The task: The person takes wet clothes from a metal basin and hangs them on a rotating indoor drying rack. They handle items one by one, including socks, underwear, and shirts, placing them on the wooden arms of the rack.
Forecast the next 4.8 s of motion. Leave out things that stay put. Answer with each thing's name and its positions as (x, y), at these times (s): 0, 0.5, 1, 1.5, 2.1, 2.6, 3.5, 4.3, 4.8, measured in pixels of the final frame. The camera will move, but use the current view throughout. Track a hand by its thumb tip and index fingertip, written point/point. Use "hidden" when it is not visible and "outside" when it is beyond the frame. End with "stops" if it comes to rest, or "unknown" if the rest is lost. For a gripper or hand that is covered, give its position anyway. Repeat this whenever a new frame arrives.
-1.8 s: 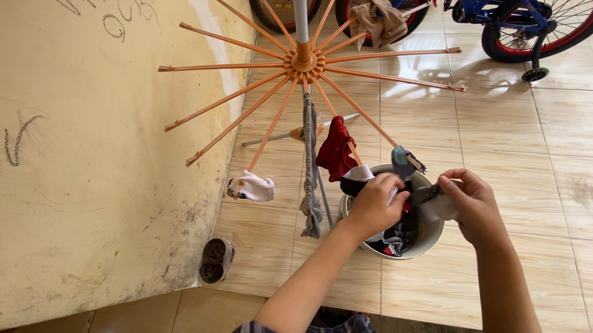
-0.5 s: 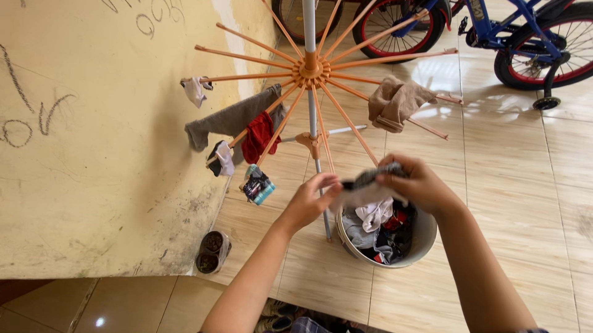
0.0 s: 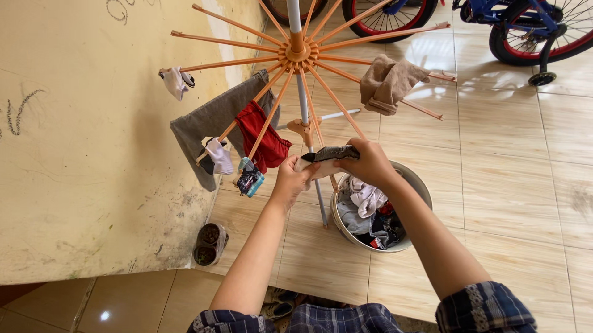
grey and white sock: (328, 160) (333, 158) (334, 174) (340, 169) stops
white sleeveless undershirt: (367, 197) (367, 197) (367, 197) (367, 197) (367, 197) (377, 187) (393, 221) (434, 221) (464, 209)
left hand: (319, 162)/(313, 162) (328, 167)/(317, 159) (326, 186)/(324, 179) (336, 234)/(339, 238) (351, 241)/(354, 246) (371, 234)/(362, 232) (362, 203)/(359, 193) (378, 164)/(384, 163) (422, 150)/(416, 144)
right hand: (334, 164)/(346, 158) (338, 167)/(346, 158) (351, 176)/(351, 173) (389, 232)/(389, 228) (380, 221)/(385, 215) (387, 192)/(387, 186) (477, 203)/(486, 200) (575, 225)/(589, 211) (570, 231)/(576, 209)

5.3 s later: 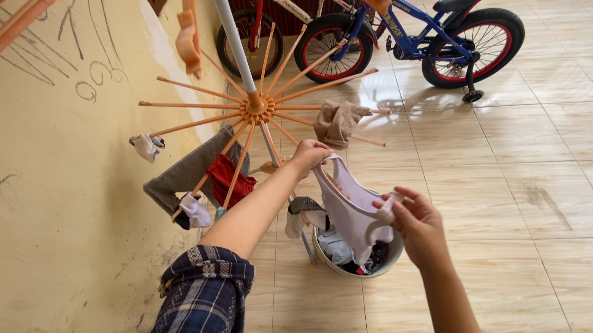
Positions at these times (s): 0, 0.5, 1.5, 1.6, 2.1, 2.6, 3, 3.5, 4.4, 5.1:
white sleeveless undershirt: (354, 211) (310, 172) (302, 173) stops
white sleeveless undershirt: hidden hidden hidden hidden hidden (330, 226) (330, 226) (330, 226) (371, 231) (370, 258)
grey shorts with camouflage patch: (335, 248) (335, 248) (335, 248) (335, 248) (335, 248) (342, 244) (364, 231) (361, 251) hidden hidden
left hand: (332, 152)/(329, 150) (299, 123)/(296, 120) (341, 281)/(335, 265) (343, 281)/(337, 265) (340, 246)/(337, 232) (337, 276)/(331, 263) (332, 267)/(326, 258) (331, 255)/(330, 252) (367, 247)/(363, 231) (352, 242)/(342, 241)
right hand: (395, 203)/(394, 189) (337, 167)/(341, 158) (378, 271)/(378, 262) (382, 265)/(382, 264) (403, 253)/(404, 261) (363, 275)/(359, 262) (391, 237)/(391, 239) (345, 243)/(350, 244) (381, 227)/(371, 218) (403, 236)/(413, 226)

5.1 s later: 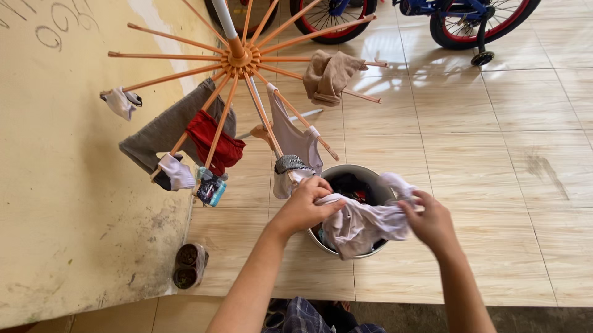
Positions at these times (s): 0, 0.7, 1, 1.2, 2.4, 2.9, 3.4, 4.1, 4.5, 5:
orange rotating drying rack: (240, 57) (240, 57) (244, 66) (243, 66) (249, 70) (249, 67) stops
white sleeveless undershirt: (363, 222) (362, 216) (390, 215) (387, 207) (303, 229) (314, 220) (315, 198) (275, 205) (243, 220) (259, 258)
left hand: (345, 205)/(334, 204) (353, 176)/(351, 187) (298, 189)/(296, 178) (272, 191)/(270, 174) (285, 183)/(284, 174) (234, 178)/(230, 174) (284, 194)/(296, 163) (192, 195)/(213, 194) (123, 221)/(135, 203) (181, 266)/(183, 262)
right hand: (400, 203)/(413, 193) (389, 184)/(381, 178) (375, 161)/(392, 143) (376, 144)/(393, 114) (235, 219)/(243, 199) (310, 187)/(311, 187) (293, 198)/(291, 159) (324, 189)/(335, 205) (272, 204)/(277, 208) (274, 212)/(277, 208)

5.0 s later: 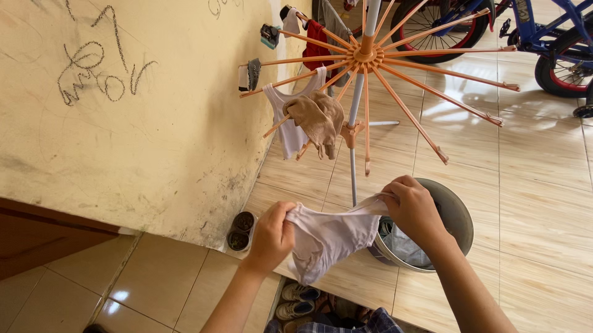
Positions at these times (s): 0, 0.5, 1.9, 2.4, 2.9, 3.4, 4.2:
white sleeveless undershirt: (329, 236) (357, 208) (349, 144) stops
grey shorts with camouflage patch: (406, 248) (406, 248) (406, 248) (406, 248) (441, 195) (443, 179) (387, 210)
left hand: (292, 217)/(294, 214) (349, 239)/(348, 225) (408, 186)/(412, 182) (389, 240)/(388, 235) (388, 230)/(387, 229) (435, 219)/(410, 186) (374, 216)/(373, 218)
right hand: (382, 194)/(384, 191) (361, 155)/(359, 150) (461, 132)/(463, 126) (418, 255)/(430, 227) (460, 202)/(462, 199) (440, 183)/(442, 181) (402, 250)/(399, 227)

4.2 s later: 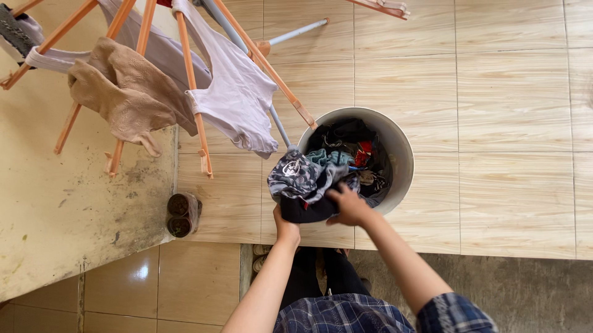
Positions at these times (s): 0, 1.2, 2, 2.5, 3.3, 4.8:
grey shorts with camouflage patch: (304, 185) (404, 215) (403, 224) (454, 227) (474, 276) (401, 184)
left hand: (291, 195)/(294, 193) (369, 183)/(372, 171) (446, 222)/(464, 178) (447, 233)/(413, 159) (445, 289)/(456, 274) (408, 182)/(378, 198)
right hand: (333, 224)/(330, 194) (439, 214)/(454, 206) (391, 251)/(401, 224) (523, 270)/(510, 258) (581, 279)/(559, 270) (484, 202)/(490, 197)

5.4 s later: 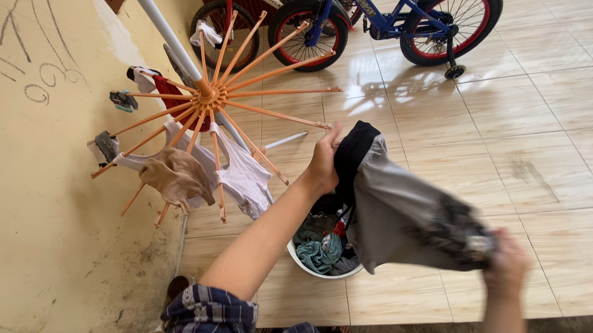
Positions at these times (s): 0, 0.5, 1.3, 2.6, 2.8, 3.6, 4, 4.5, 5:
grey shorts with camouflage patch: (408, 213) (441, 152) (302, 144) (302, 113) stops
bunch of teal, red and black small clothes: (322, 250) (322, 250) (322, 250) (322, 250) (322, 250) (332, 227) (338, 248) (338, 257) (330, 256)
left hand: (339, 125)/(372, 138) (336, 103)/(338, 100) (273, 104)/(272, 102) (318, 241)/(318, 238) (324, 247)/(323, 244) (325, 244)/(321, 237) (335, 247)/(332, 238) (323, 246)/(323, 258) (314, 253)/(319, 260)
right hand: (503, 232)/(495, 229) (569, 155)/(568, 154) (373, 168)/(375, 158) (387, 219)/(386, 205) (347, 229)/(345, 209) (333, 248)/(326, 243) (338, 228)/(333, 216) (341, 228)/(337, 233) (339, 236)/(342, 231)

